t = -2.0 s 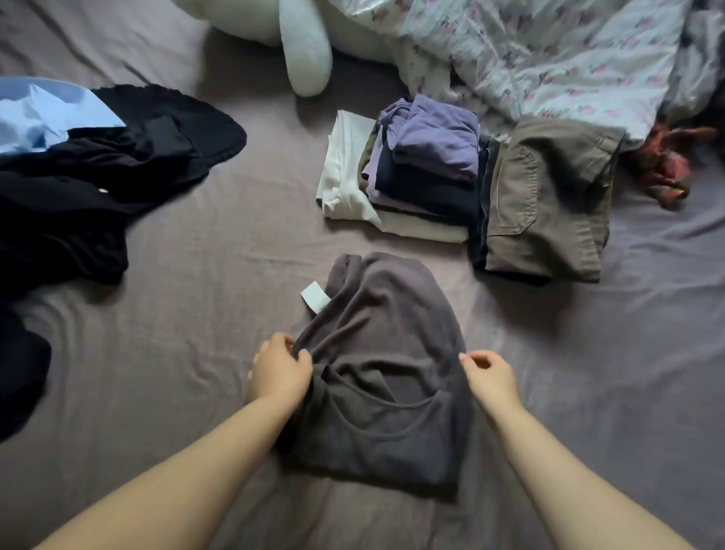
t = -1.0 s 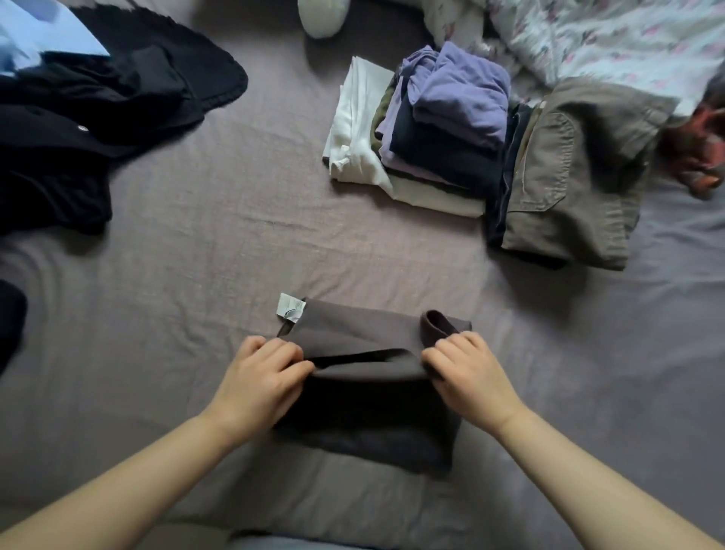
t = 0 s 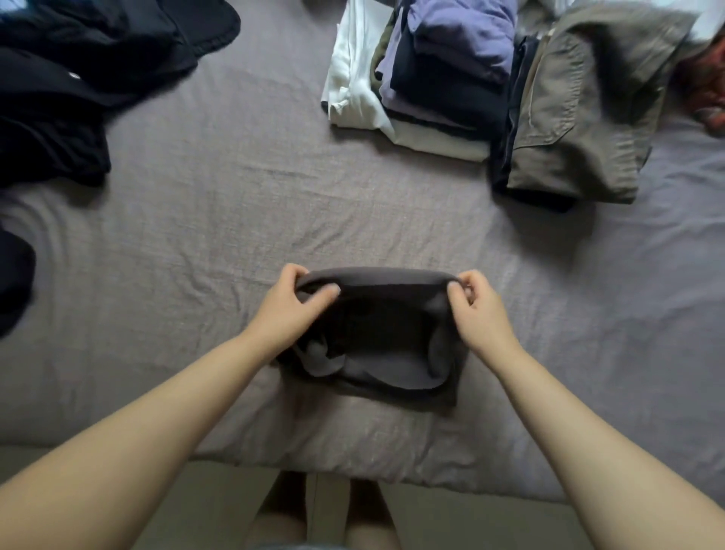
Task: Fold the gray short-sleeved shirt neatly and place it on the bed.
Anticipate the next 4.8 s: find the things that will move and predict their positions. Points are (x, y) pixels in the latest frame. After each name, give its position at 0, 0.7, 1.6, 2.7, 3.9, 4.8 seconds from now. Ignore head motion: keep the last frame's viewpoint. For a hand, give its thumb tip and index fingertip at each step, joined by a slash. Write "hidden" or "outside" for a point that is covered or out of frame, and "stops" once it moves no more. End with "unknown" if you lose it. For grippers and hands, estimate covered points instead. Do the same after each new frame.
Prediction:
gray shirt: (377, 335) (383, 338) (366, 315) (383, 338) (388, 333) (397, 399)
left hand: (332, 286)/(318, 279) (322, 314)/(329, 308) (310, 368)/(321, 356) (326, 263)/(361, 285) (369, 311)/(369, 282) (413, 300)/(420, 333)
right hand: (449, 282)/(446, 293) (420, 299)/(408, 303) (420, 366)/(405, 352) (431, 293)/(408, 305) (375, 403)/(401, 369) (441, 343)/(421, 306)

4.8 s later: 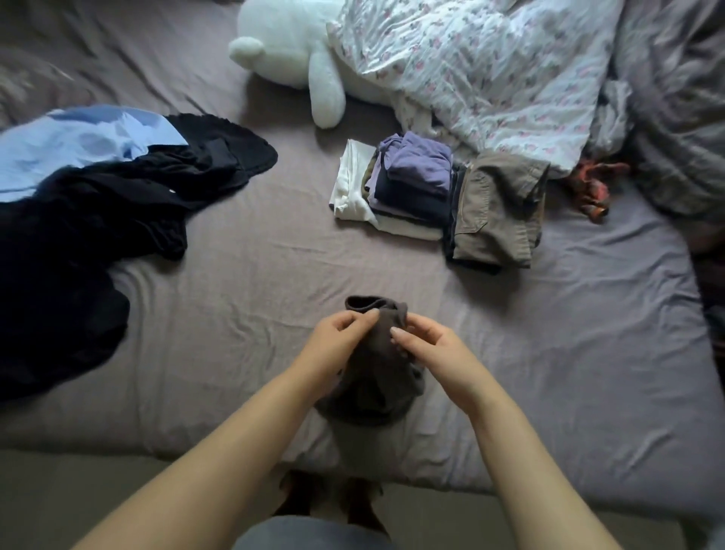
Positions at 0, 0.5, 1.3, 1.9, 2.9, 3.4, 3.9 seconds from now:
gray shirt: (374, 363) (403, 328) (408, 219) (343, 335) stops
left hand: (380, 314)/(383, 329) (340, 217)/(355, 232) (248, 193)/(258, 213) (262, 412)/(251, 426) (391, 420)/(372, 436) (359, 438)/(376, 445) (373, 438)/(373, 448)
right hand: (393, 334)/(386, 320) (559, 282)/(517, 258) (549, 203)/(558, 189) (393, 471)/(397, 453) (417, 253)/(413, 240) (403, 243)/(417, 244) (409, 259)/(430, 247)

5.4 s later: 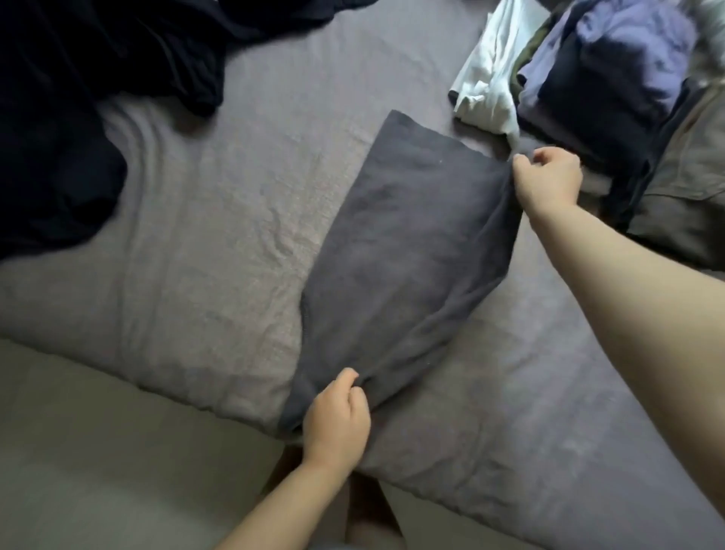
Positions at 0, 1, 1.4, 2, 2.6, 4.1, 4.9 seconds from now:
gray shirt: (402, 261) (388, 261) (383, 268) (398, 228) (375, 330) (512, 175) (587, 43)
left hand: (356, 384)/(361, 380) (301, 371)/(289, 379) (315, 393)/(315, 391) (341, 257)/(314, 243) (334, 391)/(300, 370) (540, 114)/(534, 116) (565, 6)/(571, 14)
right hand: (523, 157)/(521, 174) (393, 252)/(417, 225) (335, 413)/(336, 411) (422, 280)/(431, 288) (403, 409)/(433, 377) (599, 165)/(614, 132) (659, 59)/(668, 29)

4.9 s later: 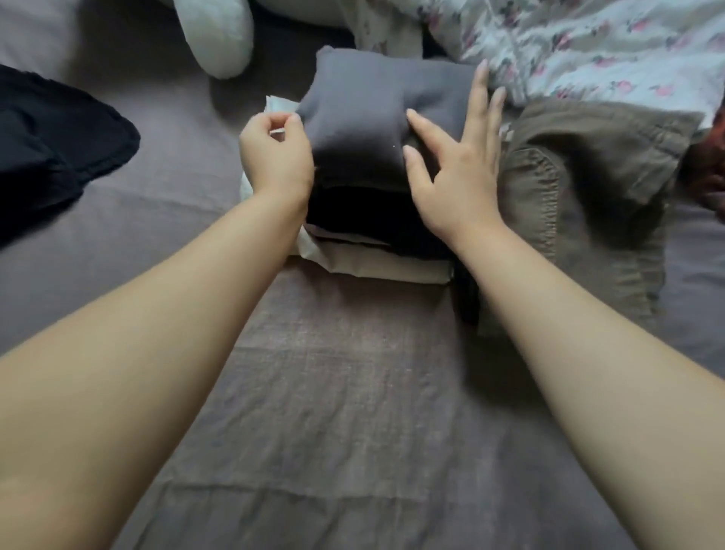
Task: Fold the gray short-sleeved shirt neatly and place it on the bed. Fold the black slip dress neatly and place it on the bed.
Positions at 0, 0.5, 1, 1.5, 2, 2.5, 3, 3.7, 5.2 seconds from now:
gray shirt: (379, 119) (397, 124) (402, 122) stops
black buttoned jacket: (25, 187) (25, 187) (25, 187) (25, 187) (25, 187) outside outside outside outside
left hand: (294, 120)/(303, 126) (305, 171)/(319, 177) outside outside outside outside outside unknown
right hand: (408, 149)/(407, 114) (366, 194)/(370, 114) (106, 489)/(136, 388) outside outside outside outside unknown

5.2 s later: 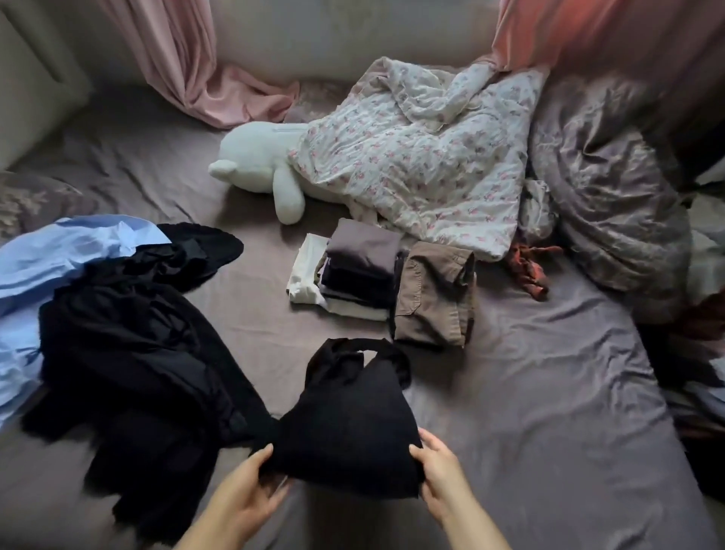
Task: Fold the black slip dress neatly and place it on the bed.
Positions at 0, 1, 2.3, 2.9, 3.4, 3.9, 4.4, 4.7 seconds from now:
black slip dress: (349, 425) (345, 448) (303, 474) (296, 485) (295, 485) (302, 497) (291, 516) (271, 486)
left hand: (279, 449)/(287, 443) (358, 407)/(350, 404) (305, 404)/(314, 406) (204, 460)/(200, 472) (234, 464)/(218, 467) (257, 497)/(257, 498) (235, 418)/(246, 419) (241, 332)/(255, 325)
right hand: (408, 454)/(407, 431) (389, 479)/(394, 479) (309, 437)/(313, 449) (323, 451)/(322, 438) (361, 438)/(361, 428) (344, 483)/(339, 486) (354, 500)/(356, 511) (389, 403)/(400, 412)

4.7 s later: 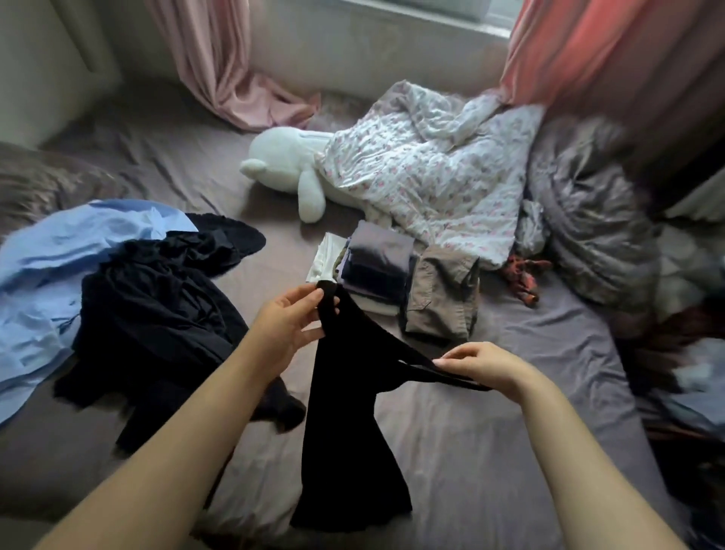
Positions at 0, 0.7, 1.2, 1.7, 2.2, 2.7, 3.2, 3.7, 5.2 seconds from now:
black slip dress: (349, 408) (387, 285) (335, 384) (334, 385) (336, 378) (335, 379) (325, 371) (331, 393) (327, 404)
left hand: (319, 293)/(330, 289) (310, 255)/(315, 274) (281, 465)/(274, 479) (275, 495)/(269, 495) (297, 422)/(292, 427) (305, 426)/(310, 414) (349, 365)/(346, 374) (326, 410)/(336, 404) (321, 411)/(299, 372)
right hand: (430, 359)/(436, 369) (483, 277)/(476, 282) (367, 467)/(364, 465) (367, 472)/(366, 454) (366, 394)/(363, 389) (360, 309)/(362, 301) (349, 376)/(350, 379) (354, 398)/(374, 379) (351, 401)/(335, 393)

